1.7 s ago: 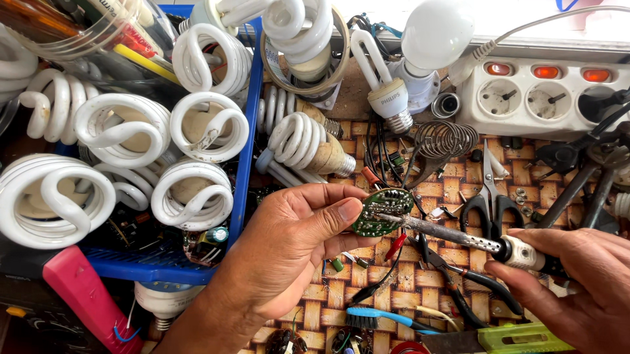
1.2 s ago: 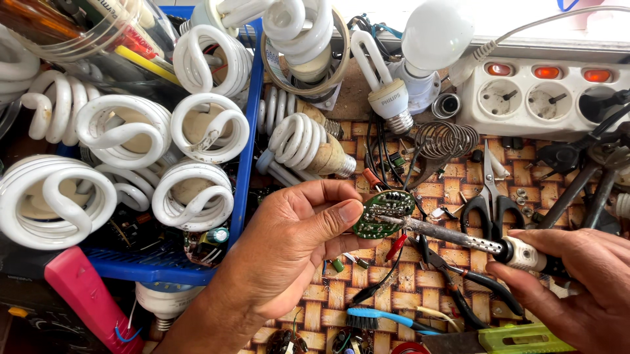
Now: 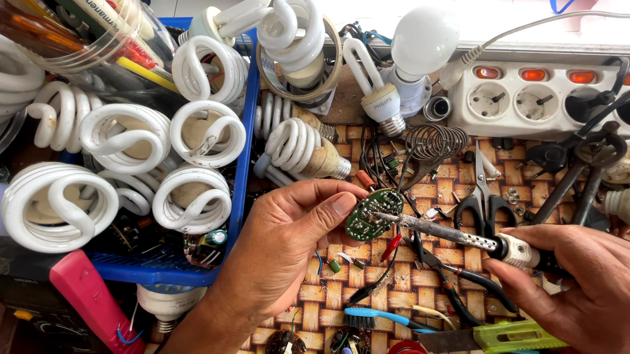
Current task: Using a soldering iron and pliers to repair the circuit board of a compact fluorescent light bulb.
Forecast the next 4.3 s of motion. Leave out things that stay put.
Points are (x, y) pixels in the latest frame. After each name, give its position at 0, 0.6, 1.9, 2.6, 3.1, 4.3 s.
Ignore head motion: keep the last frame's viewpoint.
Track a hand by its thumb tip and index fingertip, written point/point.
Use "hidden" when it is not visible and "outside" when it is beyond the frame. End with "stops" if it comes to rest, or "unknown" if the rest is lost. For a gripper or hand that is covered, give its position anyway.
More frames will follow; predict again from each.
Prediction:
left hand: (350, 200)/(364, 196) (350, 200)/(363, 198) (352, 203)/(364, 201) (356, 206)/(368, 204) (354, 207)/(359, 209) (353, 206)/(349, 210)

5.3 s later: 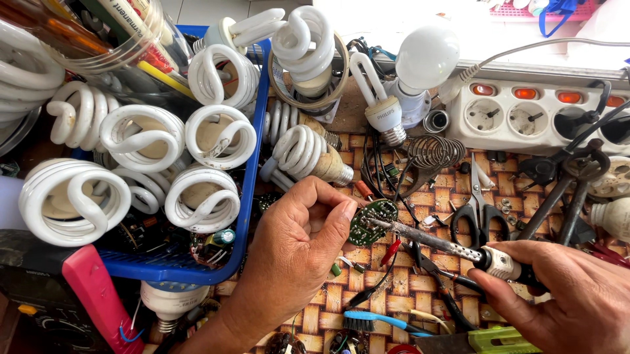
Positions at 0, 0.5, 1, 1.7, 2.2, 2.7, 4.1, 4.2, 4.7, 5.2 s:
round green circuit board: (372, 222) (370, 217) (370, 218) (360, 217) (347, 210) (358, 209) (364, 211) (362, 207) (369, 208) (363, 201)
soldering iron: (482, 258) (490, 262) (492, 265) (528, 249) (501, 225) (475, 235) (472, 240) stops
left hand: (351, 208)/(349, 213) (352, 212)/(353, 211) (353, 210)/(352, 213) (341, 202)/(340, 213) (339, 200)/(336, 209) (344, 203)/(342, 212) (349, 207)/(348, 211) (345, 204)/(343, 210) (349, 210)/(349, 210) (344, 225)/(343, 227)
right hand: (478, 269)/(497, 244) (478, 273)/(503, 244) (479, 275)/(508, 251) (516, 269)/(537, 241) (499, 246)/(524, 219) (469, 247)/(496, 237) (408, 259)/(385, 218) (398, 268)/(363, 230) (394, 284)/(350, 248) (353, 277)/(336, 258)

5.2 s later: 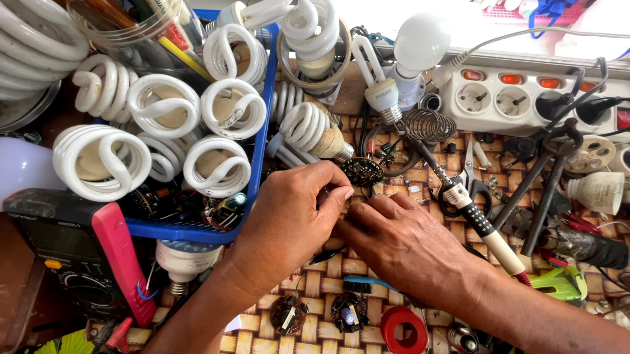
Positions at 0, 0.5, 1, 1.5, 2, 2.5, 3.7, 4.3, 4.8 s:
black-handled needle-nose pliers: (431, 244) (431, 244) (431, 244) (431, 244) (431, 244) (425, 242) (454, 229) (440, 205) (432, 211)
tiny dark electronic component: hidden hidden (389, 240) (387, 230) (389, 223) (382, 210) (379, 198) (379, 183) (378, 189)
left hand: (345, 192)/(345, 194) (357, 195)/(359, 194) (361, 215)/(366, 210) (376, 223)/(380, 220) (387, 234)/(386, 231) (380, 216)/(391, 205) (378, 203)/(380, 196) (377, 189)/(380, 183) (379, 196)/(385, 192)
right hand: (353, 244)/(337, 226) (342, 243)/(358, 240) (400, 247)/(391, 243) (398, 246)/(384, 236) (420, 228)/(413, 220) (424, 269)/(452, 260) (477, 238)/(456, 242) (429, 218)/(430, 209) (423, 223)/(426, 213)

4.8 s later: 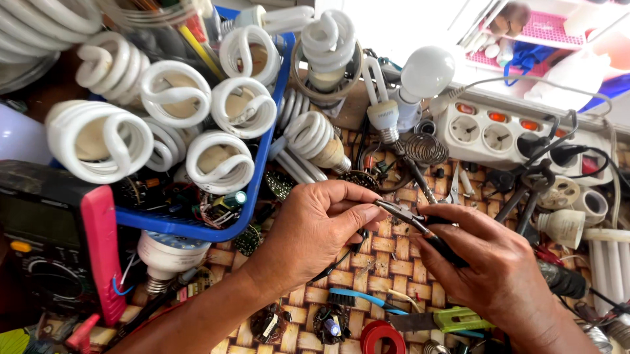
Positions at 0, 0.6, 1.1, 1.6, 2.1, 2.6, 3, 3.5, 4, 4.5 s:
black-handled needle-nose pliers: (426, 229) (424, 231) (423, 215) (423, 220) (426, 212) (424, 210) (443, 205) (430, 205) (436, 215) (425, 239)
tiny dark electronic component: (377, 204) (380, 204) (380, 201) (383, 205) (386, 211) (385, 214) (382, 213) (382, 212) (381, 218) (381, 208)
left hand: (379, 210)/(384, 207) (381, 215)/(382, 212) (381, 209)/(386, 202) (379, 212)/(385, 207) (382, 217)/(382, 210) (382, 219)/(380, 218) (380, 218)/(379, 217) (375, 215)/(380, 210) (377, 223)/(384, 219) (376, 211)/(383, 199)
right hand: (417, 240)/(420, 231) (415, 246)/(426, 244) (422, 234)/(421, 228) (418, 238)/(430, 238) (420, 235)/(420, 231) (421, 235)/(427, 224) (427, 234)/(428, 228) (422, 236)/(427, 223) (419, 245)/(422, 238) (399, 270)/(419, 265)

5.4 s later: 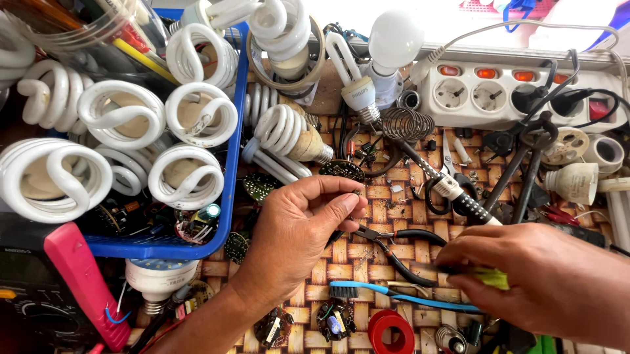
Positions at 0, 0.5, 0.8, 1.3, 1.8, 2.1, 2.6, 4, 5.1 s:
lime-green utility knife: (487, 277) (510, 220) (456, 217) (489, 206) (445, 223) (446, 233) (447, 238) (449, 237) (469, 223)
tiny dark electronic component: (357, 193) (364, 201) (368, 203) (368, 204) (373, 207) (380, 217) stops
left hand: (355, 197)/(362, 190) (363, 205)/(370, 197) (367, 207)/(374, 197) (369, 210)/(373, 199) (374, 215)/(378, 199) (380, 224)/(386, 207) (382, 228)/(389, 210) (383, 232)/(389, 214) (381, 228)/(383, 215)
right hand: (448, 288)/(434, 267) (485, 204)/(467, 173) (415, 212)/(411, 196) (438, 210)/(457, 168) (405, 221)/(395, 193) (397, 230)/(383, 199) (397, 233)/(386, 205) (395, 233)/(385, 206) (413, 215)/(402, 191)

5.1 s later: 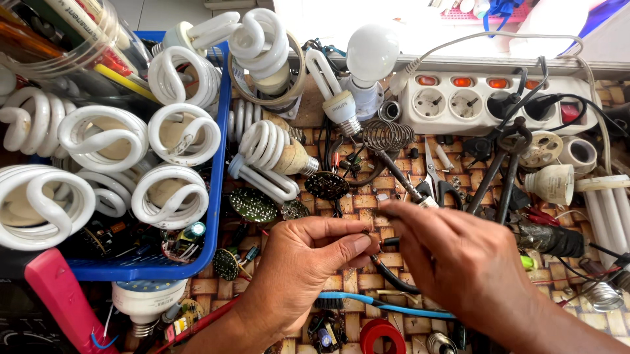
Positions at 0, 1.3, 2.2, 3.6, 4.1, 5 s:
lime-green utility knife: (448, 234) (439, 243) (440, 244) (446, 247) (444, 249) (452, 247)
right hand: (397, 226)/(385, 203) (388, 241)/(377, 211) (389, 241)/(380, 210) (387, 254)/(373, 213) (391, 260)/(378, 220) (404, 244)/(393, 210)

